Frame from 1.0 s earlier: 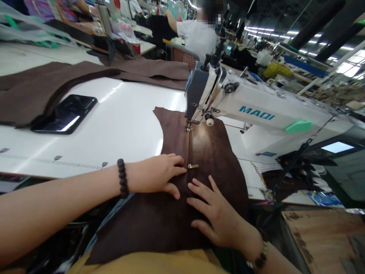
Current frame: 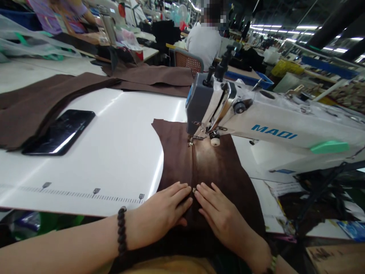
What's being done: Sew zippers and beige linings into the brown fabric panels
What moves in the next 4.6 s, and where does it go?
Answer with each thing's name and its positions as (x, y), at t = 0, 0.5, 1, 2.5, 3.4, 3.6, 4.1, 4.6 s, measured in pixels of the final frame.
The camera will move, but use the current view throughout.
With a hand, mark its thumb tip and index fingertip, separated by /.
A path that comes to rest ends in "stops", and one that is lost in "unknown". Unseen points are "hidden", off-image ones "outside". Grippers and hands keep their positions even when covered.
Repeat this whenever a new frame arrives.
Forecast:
brown fabric panel with zipper: (197, 186) (197, 182) (194, 179) (191, 172) (190, 172) (191, 172) (191, 168) (192, 160)
left hand: (189, 220)/(193, 199) (186, 206)/(192, 190) (186, 192)/(191, 177) (190, 175)/(192, 161) (188, 169)/(192, 157) (188, 169)/(191, 157) (188, 177)/(192, 163) (188, 166)/(192, 155)
right hand: (204, 207)/(194, 193) (201, 195)/(192, 184) (200, 182)/(192, 172) (199, 162)/(192, 151) (196, 147)/(196, 151) (198, 146)/(196, 149) (196, 159)/(196, 146) (196, 151)/(195, 148)

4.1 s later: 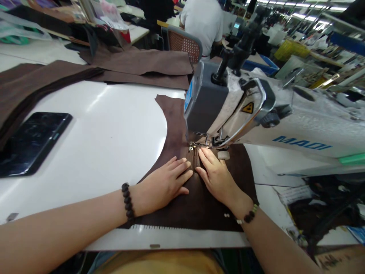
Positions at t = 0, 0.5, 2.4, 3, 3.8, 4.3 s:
brown fabric panel with zipper: (193, 179) (193, 168) (194, 154) (198, 174) (213, 181) (212, 183)
left hand: (189, 190)/(194, 172) (189, 176)/(194, 163) (189, 164)/(190, 158) (174, 146)/(178, 144) (193, 179)/(187, 155) (193, 180)/(188, 155)
right hand: (199, 167)/(198, 151) (198, 156)/(196, 152) (204, 151)/(198, 150) (199, 175)/(206, 161) (198, 165)/(196, 150) (196, 167)/(193, 152)

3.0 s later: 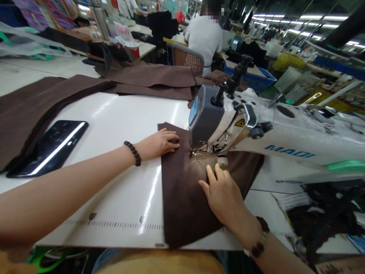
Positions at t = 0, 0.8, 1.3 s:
brown fabric panel with zipper: (200, 179) (214, 186) (213, 187)
left hand: (178, 152)/(182, 150) (195, 183)/(190, 161) (195, 184)/(191, 160)
right hand: (201, 180)/(207, 167) (200, 170)/(198, 156) (198, 172)/(196, 157)

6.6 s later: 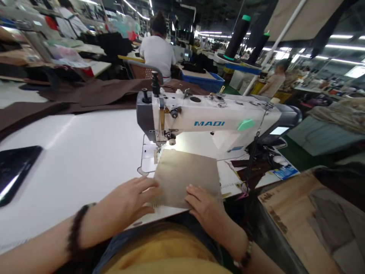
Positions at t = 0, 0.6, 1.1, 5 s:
left hand: (156, 212)/(165, 194) (154, 186)/(152, 191) (155, 180)/(161, 173) unknown
right hand: (191, 210)/(185, 201) (191, 188)/(196, 194) (187, 188)/(175, 180) (254, 153)/(255, 153)

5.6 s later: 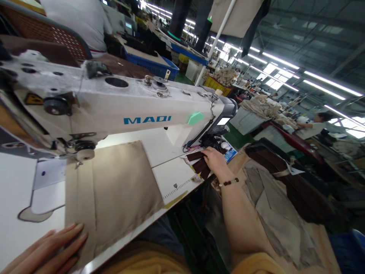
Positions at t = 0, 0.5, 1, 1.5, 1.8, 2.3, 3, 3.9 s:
beige lining piece: hidden hidden hidden (114, 189) (107, 194) (113, 213) (123, 214) (125, 207)
brown zipper: (197, 156) (195, 156) (211, 146) (79, 211) (79, 215) (85, 234) (91, 237) (95, 228)
right hand: (205, 155)/(200, 155) (202, 155)/(197, 157) (203, 149)/(201, 145) (90, 219)/(74, 227) (82, 197)/(71, 207) (84, 204)/(76, 188) (85, 206)/(76, 189) unknown

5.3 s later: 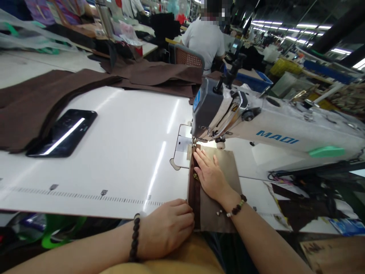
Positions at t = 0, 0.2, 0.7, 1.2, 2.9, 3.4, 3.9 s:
beige lining piece: (218, 190) (217, 190) (216, 190) (216, 189) hidden (218, 180) (214, 191)
brown fabric panel with slot: (31, 105) (31, 105) (31, 105) (31, 105) outside (27, 162) (128, 166)
left hand: (195, 232)/(192, 234) (195, 231)/(190, 233) (193, 232)/(189, 234) (192, 233)/(189, 235) outside (138, 149)/(143, 143) (169, 215)/(179, 174)

